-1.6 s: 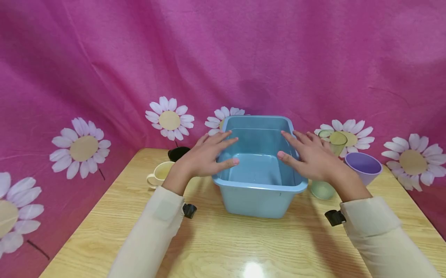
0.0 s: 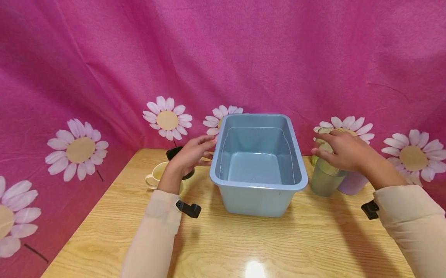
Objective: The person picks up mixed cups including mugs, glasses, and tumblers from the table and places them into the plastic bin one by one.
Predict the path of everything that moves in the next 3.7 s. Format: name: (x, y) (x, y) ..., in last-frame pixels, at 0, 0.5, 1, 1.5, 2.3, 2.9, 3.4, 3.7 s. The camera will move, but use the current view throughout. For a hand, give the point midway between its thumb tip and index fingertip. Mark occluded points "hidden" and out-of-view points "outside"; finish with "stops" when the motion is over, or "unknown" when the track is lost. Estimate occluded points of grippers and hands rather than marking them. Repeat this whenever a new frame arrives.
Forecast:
translucent blue tumbler: (326, 178) (326, 178) (326, 178) (325, 176) (323, 169) (325, 153) (321, 136) (317, 127)
right hand: (312, 145) (313, 155) (312, 168) (314, 172) (314, 163) (313, 148) (311, 133) (307, 124)

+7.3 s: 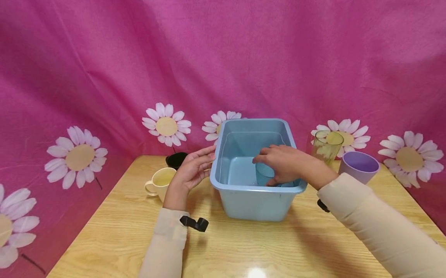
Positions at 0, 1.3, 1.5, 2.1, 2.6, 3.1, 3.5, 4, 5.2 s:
right hand: (261, 174) (263, 181) (262, 181) (260, 177) (260, 171) (271, 158) (286, 151) (306, 151) (337, 158)

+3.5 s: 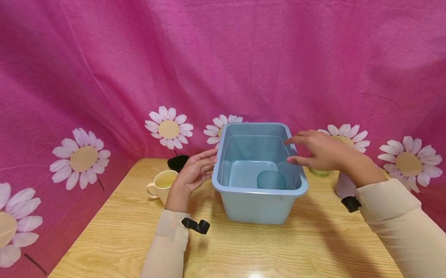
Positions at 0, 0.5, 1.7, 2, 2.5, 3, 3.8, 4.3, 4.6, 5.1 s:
purple plastic cup: (349, 182) (349, 182) (349, 182) (349, 182) (352, 180) (352, 182) (335, 180) (324, 176) (324, 168) (316, 153)
right hand: (286, 154) (306, 154) (337, 162) (339, 163) (342, 167) (343, 168) (335, 164) (327, 155) (326, 147) (318, 132)

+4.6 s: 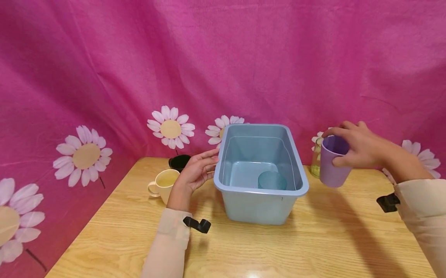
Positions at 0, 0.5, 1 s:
purple plastic cup: (336, 161) (327, 144) (323, 133)
right hand: (327, 149) (319, 134) (313, 123)

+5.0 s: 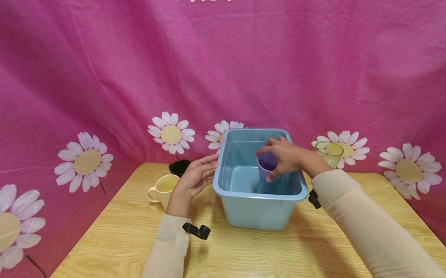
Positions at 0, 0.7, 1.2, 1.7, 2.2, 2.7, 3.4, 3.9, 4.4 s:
right hand: (263, 166) (262, 172) (262, 172) (260, 168) (262, 162) (267, 155) (283, 145) (303, 140) (313, 145)

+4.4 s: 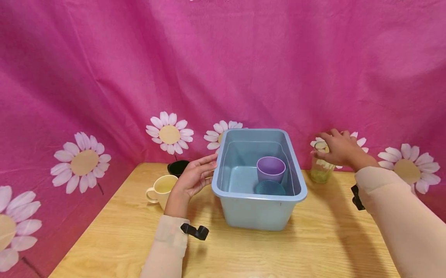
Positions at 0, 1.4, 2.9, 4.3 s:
clear green glass: (323, 164) (321, 164) (321, 165) (331, 133)
right hand: (312, 145) (312, 149) (312, 148) (317, 122)

